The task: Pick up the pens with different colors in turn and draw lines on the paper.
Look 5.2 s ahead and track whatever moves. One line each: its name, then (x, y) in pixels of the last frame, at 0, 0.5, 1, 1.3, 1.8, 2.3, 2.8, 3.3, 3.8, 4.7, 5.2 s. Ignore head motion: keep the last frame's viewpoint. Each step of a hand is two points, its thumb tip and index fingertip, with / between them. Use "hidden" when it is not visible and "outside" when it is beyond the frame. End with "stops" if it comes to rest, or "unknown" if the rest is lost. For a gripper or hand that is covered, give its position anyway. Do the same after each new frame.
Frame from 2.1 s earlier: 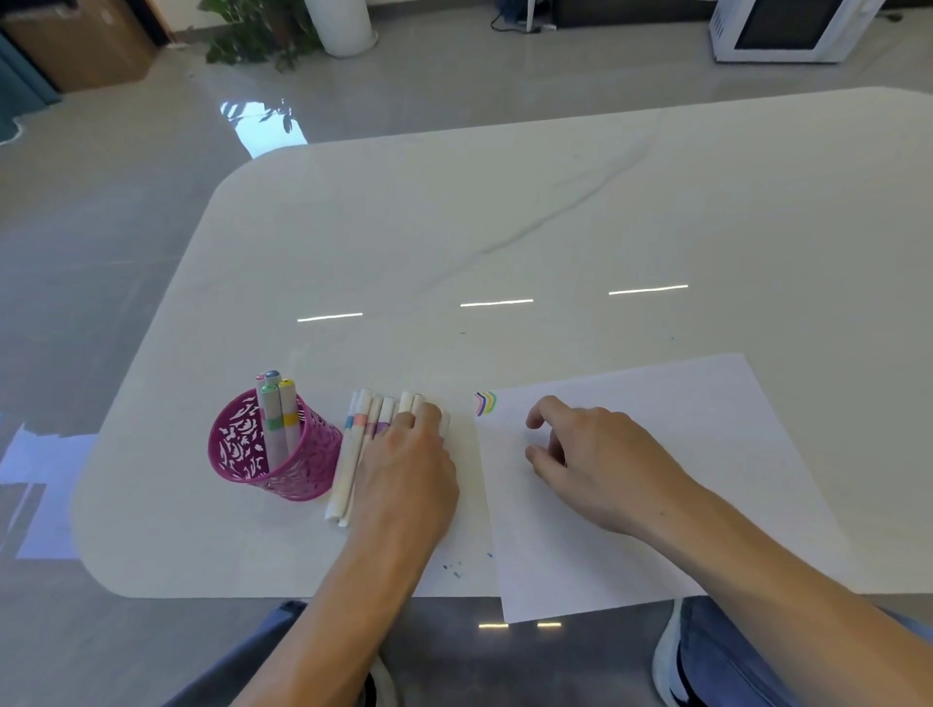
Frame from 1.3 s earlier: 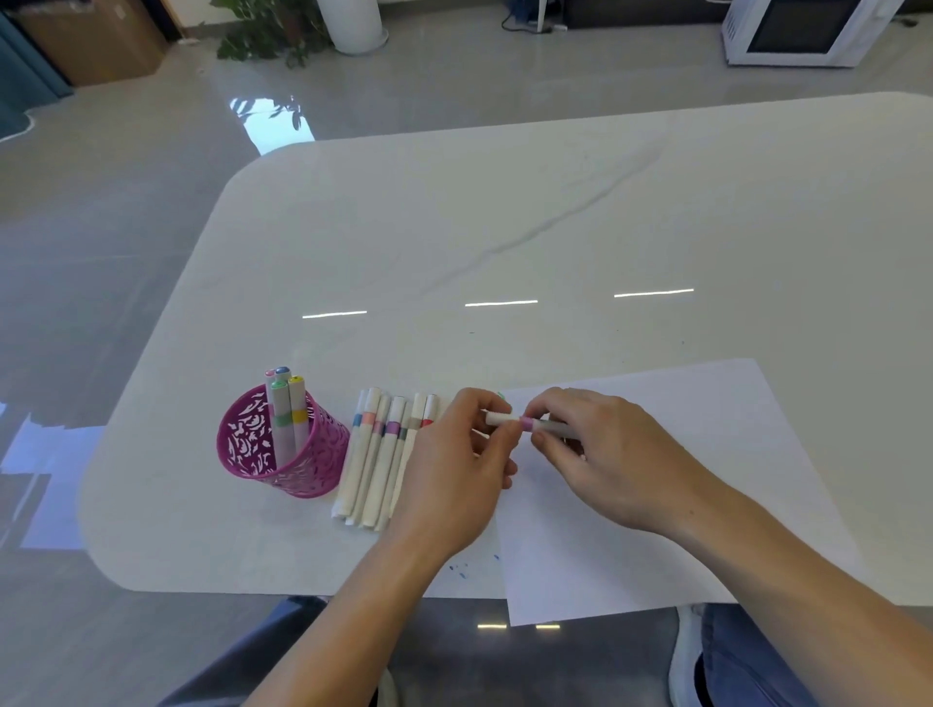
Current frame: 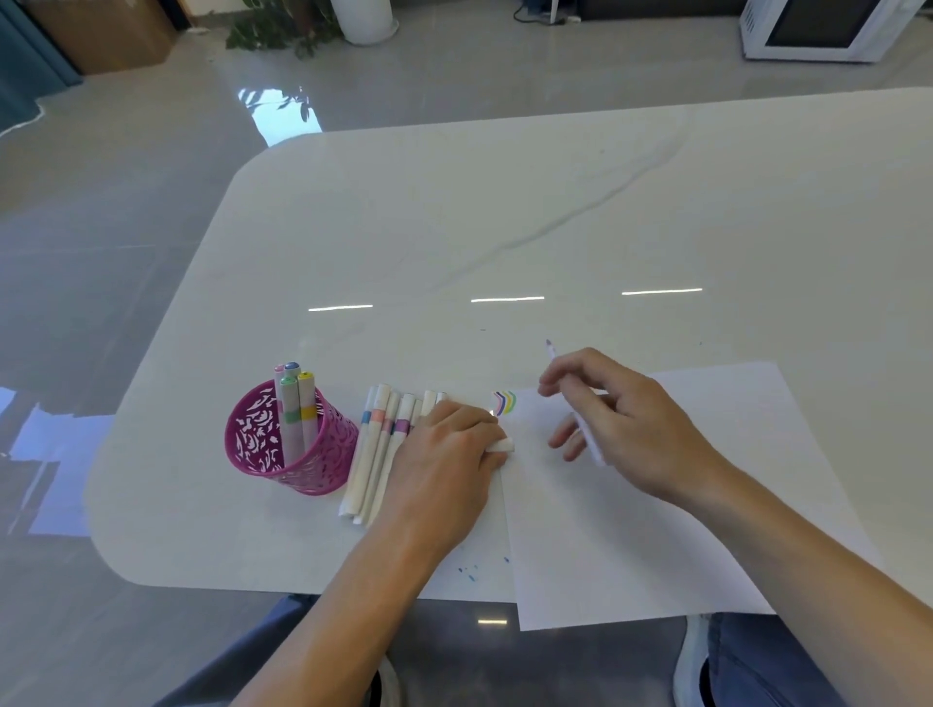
white marker with light purple band: (580, 418) (585, 388) (575, 401) (566, 403) (565, 402) (573, 403) (572, 408) (580, 399) (595, 364) (588, 391) (568, 405)
white cap of purple marker: (501, 445) (504, 447) (503, 446) (503, 446) (504, 447) (505, 448) (506, 448) (508, 449) (491, 416) (512, 436) (513, 435)
left hand: (502, 449)/(502, 448) (504, 454)/(503, 448) (503, 454)/(505, 448) (503, 454)/(503, 447) (503, 455)/(500, 450) (500, 451)/(498, 452) (501, 452)/(499, 452) (503, 452)/(500, 454) (491, 419)/(494, 424) (515, 441)/(528, 444) (512, 434)/(527, 453)
right hand: (569, 378)/(543, 384) (545, 369)/(537, 383) (543, 396)/(558, 399) (537, 398)/(552, 399) (535, 396)/(551, 397) (540, 398)/(555, 399) (541, 404)/(555, 403) (543, 395)/(561, 397) (591, 352)/(563, 372) (572, 384)/(572, 404) (566, 389)/(564, 414)

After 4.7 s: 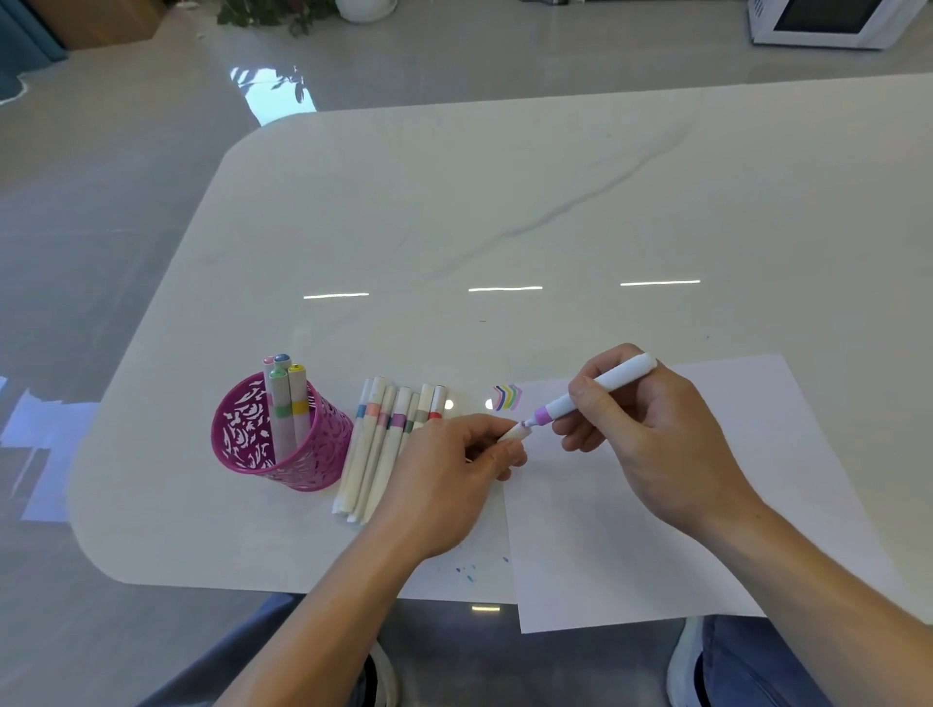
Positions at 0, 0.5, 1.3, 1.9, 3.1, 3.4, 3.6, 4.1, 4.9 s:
white marker with light purple band: (595, 388) (573, 402) (480, 397) (267, 398) (303, 407) stops
white marker with red band: (437, 405) (437, 405) (437, 405) (437, 405) (437, 405) (437, 405) (437, 405) (451, 423) (544, 442)
white cap of purple marker: (513, 433) (515, 432) (434, 391) (250, 343) hidden hidden hidden hidden hidden
white sheet of paper: (682, 491) (682, 491) (682, 491) (682, 491) (682, 491) (682, 491) (682, 491) (682, 491) (664, 500)
left hand: (516, 438)/(530, 441) (513, 431)/(529, 450) (455, 398)/(459, 382) (249, 351)/(246, 312) (336, 381)/(312, 344) (432, 426)/(433, 392) (440, 440)/(433, 408) (450, 430)/(444, 406) (532, 433)/(516, 380)
right hand: (577, 380)/(577, 400) (570, 385)/(568, 411) (568, 395)/(567, 396) (548, 456)/(549, 447) (548, 449)/(549, 440) (547, 448)/(549, 438) (547, 446)/(548, 438) (548, 444)/(547, 438) (531, 407)/(526, 428)

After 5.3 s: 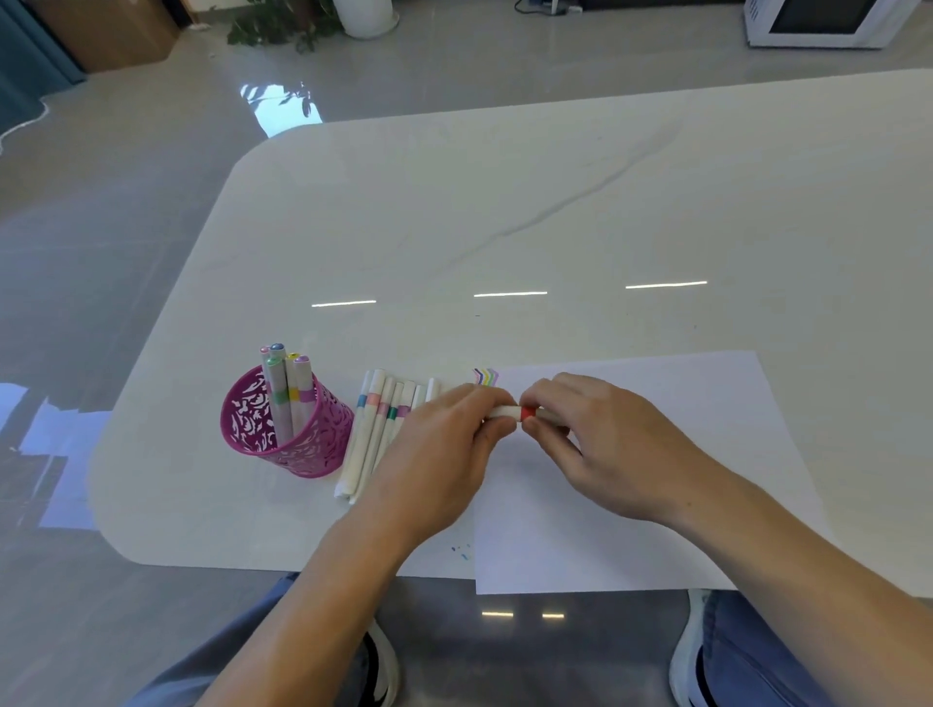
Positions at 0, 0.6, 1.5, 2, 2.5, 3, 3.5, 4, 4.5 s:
white marker with red band: (536, 414) (583, 382) (568, 382) (557, 388) stops
white cap of red marker: (504, 413) (473, 409) (498, 454) stops
left hand: (514, 414)/(521, 409) (469, 414)/(482, 414) (498, 461)/(491, 453) (501, 458)/(493, 447) stops
right hand: (529, 417)/(531, 423) (550, 375)/(582, 409) (535, 363)/(523, 386) (523, 382)/(548, 384) (517, 384)/(543, 390) (523, 386)/(545, 390) stops

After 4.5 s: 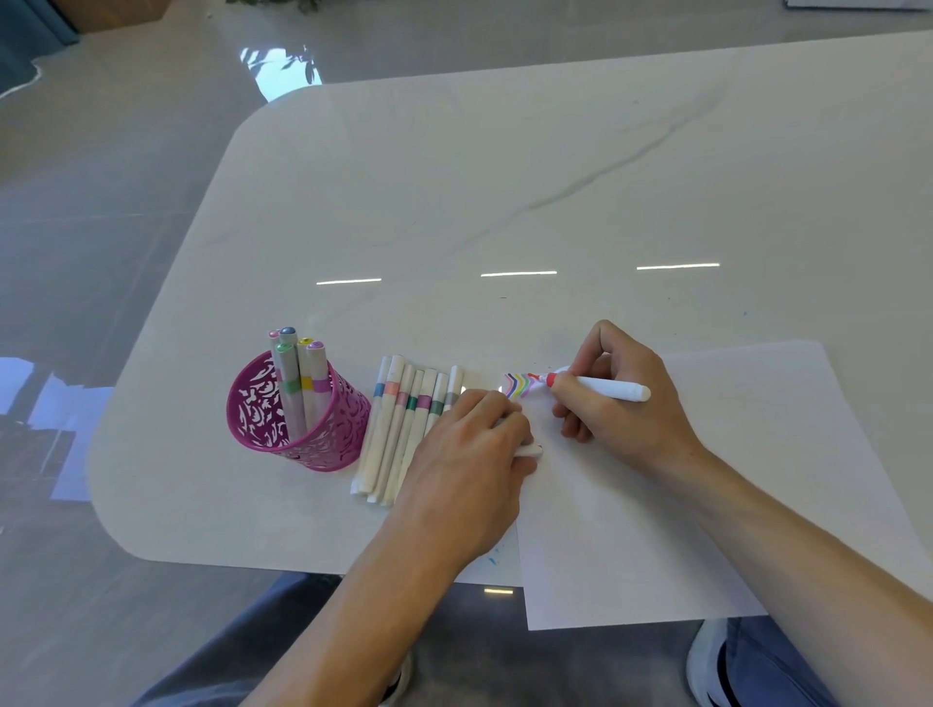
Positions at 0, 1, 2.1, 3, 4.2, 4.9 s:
white marker with red band: (596, 386) (592, 389) (591, 395) (634, 363) (534, 365) (264, 315)
white cap of red marker: (529, 450) (529, 450) (530, 450) (517, 401) (472, 372) (239, 287)
left hand: (531, 458)/(525, 441) (527, 456)/(522, 443) (529, 457)/(524, 440) (520, 413)/(524, 392) (498, 374)/(499, 362) (248, 306)/(233, 264)
right hand: (559, 378)/(583, 380) (558, 381)/(581, 381) (553, 390)/(576, 390) (610, 354)/(603, 374) (571, 377)/(563, 380) (570, 390)/(575, 362)

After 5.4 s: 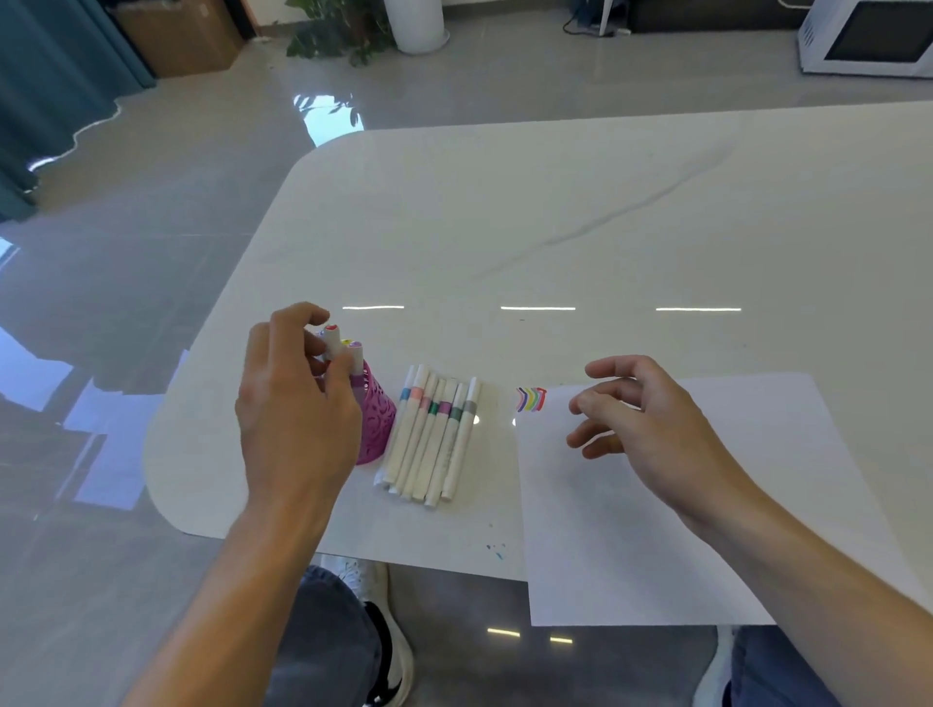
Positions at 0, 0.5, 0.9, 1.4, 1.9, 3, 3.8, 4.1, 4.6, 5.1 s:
white marker with red band: (334, 350) (338, 366) (342, 379) stops
white marker with gray band: (461, 439) (461, 439) (461, 439) (498, 397) (602, 416) (594, 426) (595, 399) (618, 395) (612, 400) (608, 402)
white cap of gray marker: hidden hidden hidden hidden (592, 362) (555, 424) (525, 440) (530, 441) stops
left hand: (351, 344)/(331, 319) (400, 365)/(390, 342) (483, 425)/(470, 410) (500, 411)/(492, 383) (582, 411)/(578, 374) (545, 420)/(555, 427) (536, 445)/(539, 436) (541, 447)/(545, 436) stops
right hand: (580, 394)/(585, 372) (579, 397)/(581, 374) (590, 396)/(590, 374) (563, 433)/(561, 422) (586, 391)/(578, 416) (578, 432)/(621, 446) (570, 403)/(569, 378) (582, 383)/(577, 385) (571, 388)/(591, 398) (568, 391)/(590, 402)

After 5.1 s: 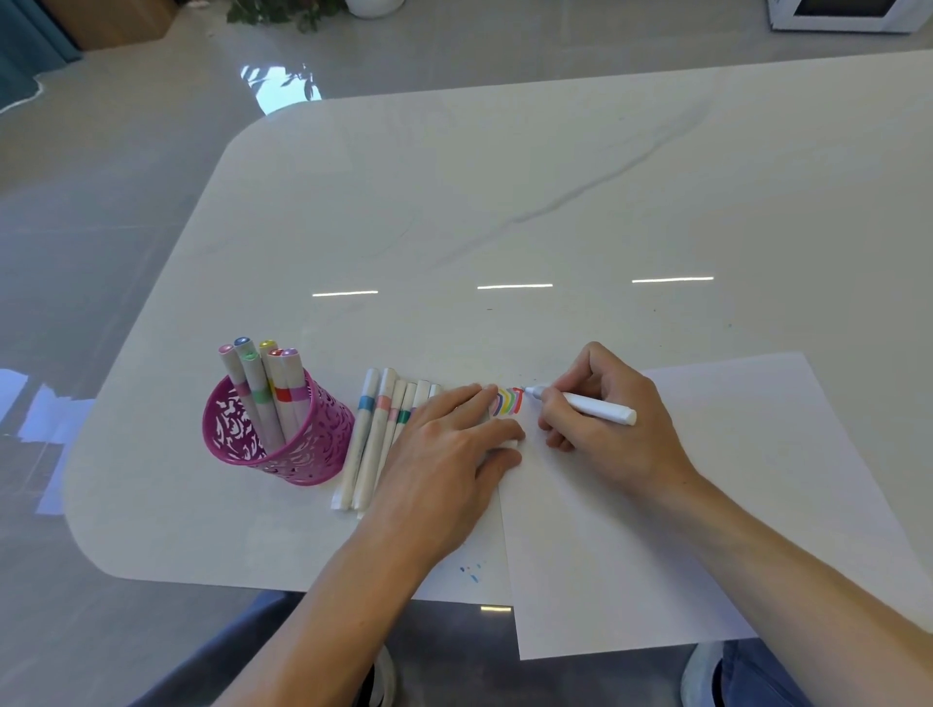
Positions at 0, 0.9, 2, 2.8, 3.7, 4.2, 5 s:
white marker with gray band: (586, 404) (586, 410) (627, 367) (627, 378) (599, 390) (595, 397) (391, 400)
white cap of gray marker: (507, 443) (508, 443) (479, 401) (518, 413) (526, 418) (521, 426) (351, 356)
left hand: (515, 451)/(522, 435) (514, 448)/(521, 434) (481, 402)/(497, 386) (515, 425)/(527, 403) (523, 426)/(540, 405) (516, 433)/(532, 405) (372, 374)/(367, 349)
right hand: (542, 390)/(567, 401) (549, 403)/(573, 408) (591, 376)/(589, 374) (613, 371)/(598, 388) (590, 390)/(586, 406) (583, 399)/(575, 412) (584, 389)/(575, 399)

